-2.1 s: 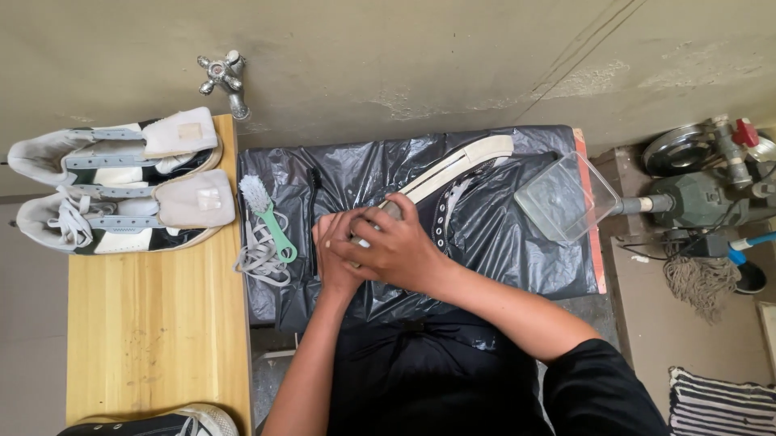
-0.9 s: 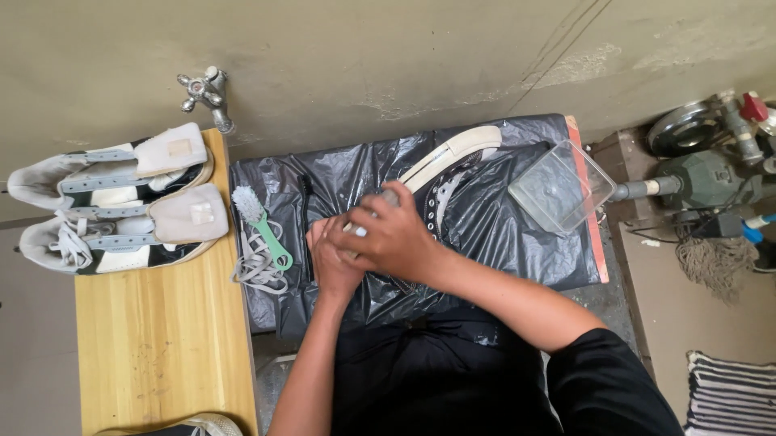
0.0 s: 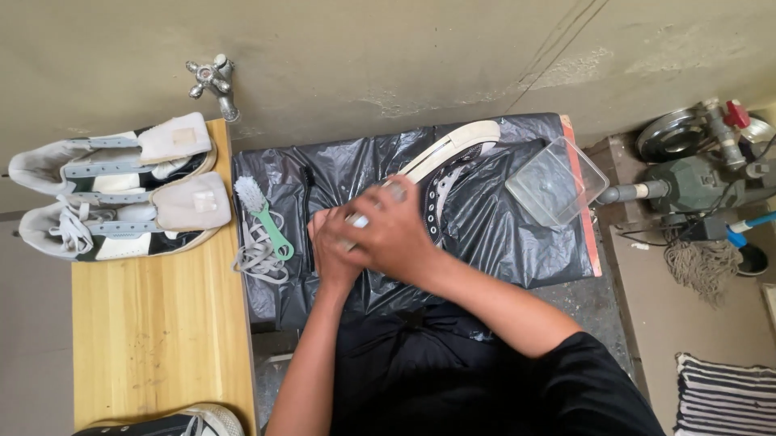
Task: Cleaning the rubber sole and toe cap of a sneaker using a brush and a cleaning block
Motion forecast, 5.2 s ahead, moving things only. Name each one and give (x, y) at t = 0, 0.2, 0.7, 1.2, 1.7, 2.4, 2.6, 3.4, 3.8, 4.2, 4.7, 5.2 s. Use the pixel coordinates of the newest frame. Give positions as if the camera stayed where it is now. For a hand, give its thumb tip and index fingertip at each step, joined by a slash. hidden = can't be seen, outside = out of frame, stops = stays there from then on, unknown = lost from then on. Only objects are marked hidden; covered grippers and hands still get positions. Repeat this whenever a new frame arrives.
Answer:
black high-top sneaker with white sole: (423, 193) (419, 191) (415, 196) (416, 200) (433, 173) (416, 199) (420, 192) (417, 197) (417, 192) (415, 195) (417, 196) (437, 174)
wooden block scrub brush: (370, 212) (361, 214) (486, 119) (492, 126) (383, 191) (461, 136) (365, 221) (500, 118) (362, 232) (459, 139) (483, 133) (388, 200)
right hand: (325, 241)/(334, 227) (324, 238)/(331, 229) (464, 119)/(468, 100) (470, 133)/(485, 102) (349, 220)/(352, 199) (435, 144)/(444, 128) (330, 254)/(330, 238) (481, 123)/(483, 106) (338, 253)/(334, 242) (433, 152)/(440, 136) (462, 137)/(469, 122) (361, 227)/(354, 214)

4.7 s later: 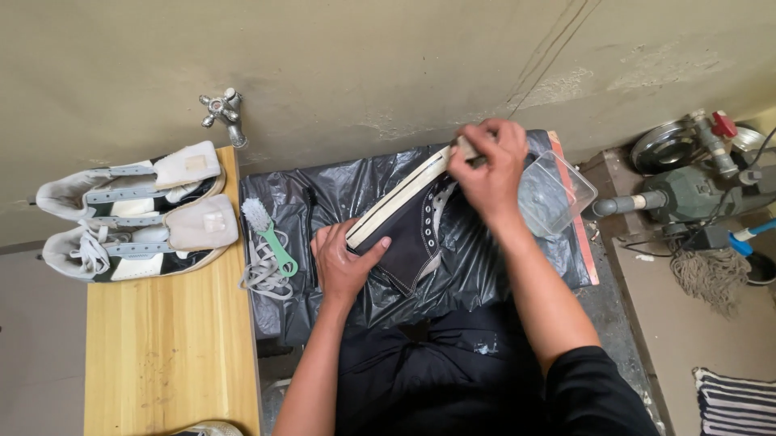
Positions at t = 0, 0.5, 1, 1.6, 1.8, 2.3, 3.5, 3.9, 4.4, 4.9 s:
black high-top sneaker with white sole: (415, 208) (433, 188) (412, 208) (426, 192) (404, 215) (413, 208) (413, 208) (415, 207) (405, 210) (394, 238)
wooden block scrub brush: (473, 147) (387, 212) (480, 132) (377, 216) (430, 163) (484, 132) (483, 131) (372, 242) (431, 158) (414, 185)
left hand: (388, 245)/(360, 224) (368, 245)/(359, 224) (388, 245)/(359, 224) (376, 241)/(357, 231) (387, 243)/(360, 225) (388, 246)/(360, 225) (388, 247)/(359, 226) (373, 251)/(355, 227) (388, 245)/(359, 224) (388, 248)/(360, 225)
right hand: (453, 151)/(459, 136) (362, 238)/(355, 225) (463, 138)/(465, 124) (351, 241)/(348, 225) (403, 177)/(407, 160) (466, 135)/(468, 122) (466, 137)/(465, 122) (343, 269)/(340, 254) (408, 175)/(409, 157) (383, 203)/(387, 184)

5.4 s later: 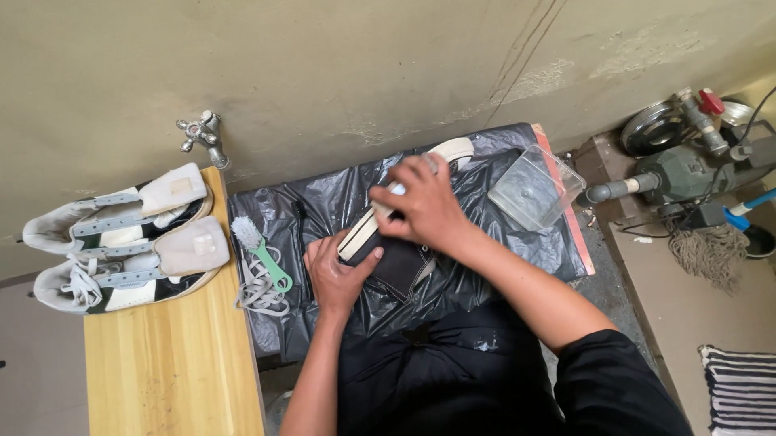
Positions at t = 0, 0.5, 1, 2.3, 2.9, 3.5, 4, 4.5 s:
black high-top sneaker with white sole: (388, 245) (402, 212) (407, 201) (423, 195) (401, 214) (427, 186) (399, 213) (406, 207)
wooden block scrub brush: (399, 189) (465, 133) (365, 234) (368, 219) (448, 142) (373, 205) (429, 150) (355, 239)
right hand: (375, 213)/(372, 194) (446, 142)/(447, 125) (341, 264)/(337, 250) (346, 246)/(341, 229) (430, 150)/(433, 134) (347, 228)/(345, 212) (409, 162)/(411, 146) (331, 268)/(329, 256)

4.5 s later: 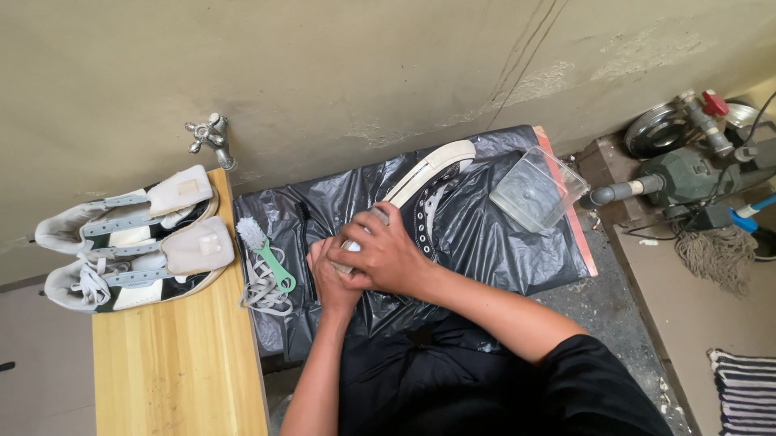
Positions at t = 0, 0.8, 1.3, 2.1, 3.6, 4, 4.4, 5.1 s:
black high-top sneaker with white sole: (410, 208) (401, 216) (425, 193) (377, 255) (419, 191) (398, 215) (420, 188) (400, 215)
wooden block scrub brush: (359, 240) (428, 164) (373, 219) (381, 206) (370, 223) (452, 137) (363, 228) (453, 128)
right hand: (336, 268)/(334, 257) (406, 176)/(410, 161) (349, 246)/(346, 231) (356, 226)/(359, 205) (346, 249)/(343, 232) (432, 143)/(438, 132) (335, 258)/(335, 237) (435, 133)/(439, 126)

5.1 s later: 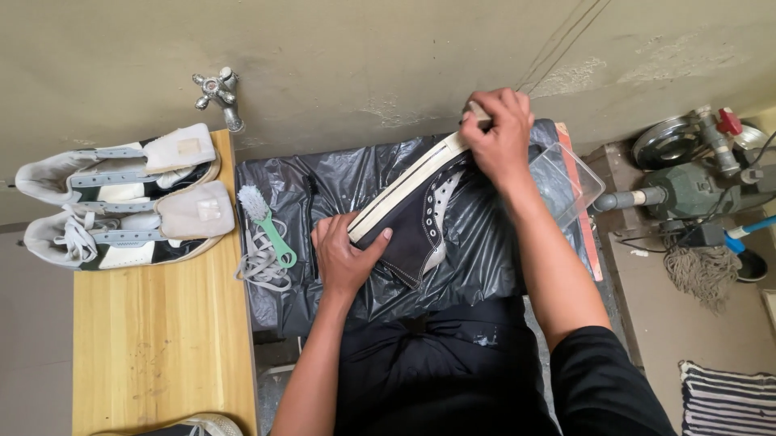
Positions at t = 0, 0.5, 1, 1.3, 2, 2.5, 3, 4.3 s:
black high-top sneaker with white sole: (417, 200) (400, 237) (397, 225) (415, 197) stops
wooden block scrub brush: (483, 114) (404, 180) (414, 172) (494, 120) (355, 242) (448, 136) (477, 119) (470, 123)
right hand: (464, 117)/(468, 110) (377, 197)/(384, 175) (391, 190)/(392, 170) (478, 122)/(479, 116) (326, 273)/(325, 255) (426, 147)/(435, 130) (455, 123)/(462, 101) (449, 131)/(456, 116)

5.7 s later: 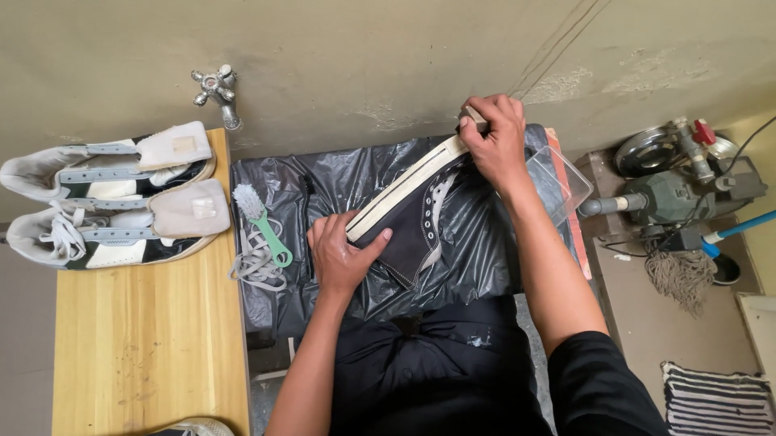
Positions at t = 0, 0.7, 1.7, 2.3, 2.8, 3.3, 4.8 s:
wooden block scrub brush: (479, 119) (356, 228) (434, 160) (419, 161) (468, 118) (367, 216) (364, 219)
left hand: (388, 235)/(359, 215) (368, 232)/(352, 220) (387, 237)/(360, 220) (386, 232)/(360, 217) (389, 235)/(360, 220) (379, 236)/(356, 223) (385, 250)/(352, 218)
right hand: (462, 122)/(463, 111) (329, 255)/(336, 240) (405, 177)/(417, 153) (395, 176)/(401, 156) (447, 124)/(457, 110) (340, 243)/(345, 223) (337, 247)/(341, 228)

